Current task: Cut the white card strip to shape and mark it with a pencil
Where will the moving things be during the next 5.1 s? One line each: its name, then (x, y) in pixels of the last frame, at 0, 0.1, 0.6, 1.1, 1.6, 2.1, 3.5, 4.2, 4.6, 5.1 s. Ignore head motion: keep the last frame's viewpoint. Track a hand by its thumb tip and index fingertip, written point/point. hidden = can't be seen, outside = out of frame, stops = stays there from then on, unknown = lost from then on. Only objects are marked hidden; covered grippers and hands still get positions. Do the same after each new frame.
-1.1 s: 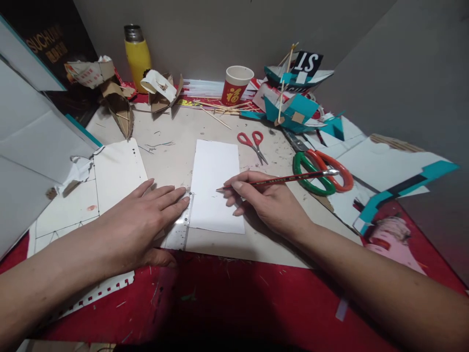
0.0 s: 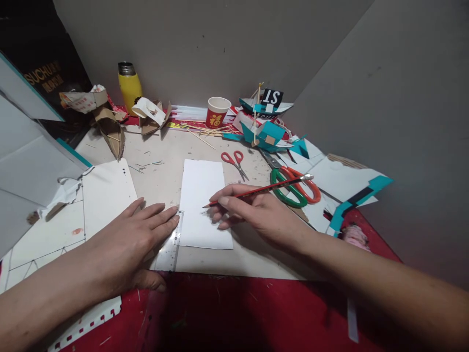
red and black pencil: (256, 192) (254, 192) (225, 194) (293, 234) (238, 302) (286, 246) (281, 241) stops
clear plastic ruler: (168, 254) (168, 254) (169, 255) (166, 245) (176, 243) (227, 218) (219, 221) stops
left hand: (159, 280)/(182, 218) (157, 281)/(182, 219) (158, 282)/(182, 220) (173, 247)/(174, 209) (154, 188)/(144, 198) (180, 218)/(187, 212) (198, 253)/(205, 239) (196, 257)/(204, 238) (196, 256)/(206, 236) (198, 249)/(201, 232)
right hand: (214, 199)/(211, 206) (210, 200)/(208, 207) (192, 203)/(192, 209) (235, 219)/(221, 222) (201, 316)/(201, 253) (260, 233)/(243, 213) (268, 231)/(249, 221) (268, 233)/(244, 221) stops

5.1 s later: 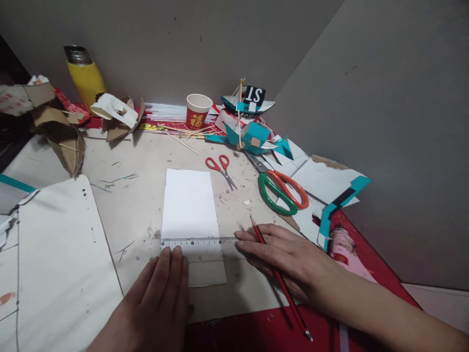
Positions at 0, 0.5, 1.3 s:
red and black pencil: (277, 272) (329, 251) (204, 211)
right hand: (263, 254)/(237, 247) (237, 241)/(207, 244) (175, 227)/(173, 234)

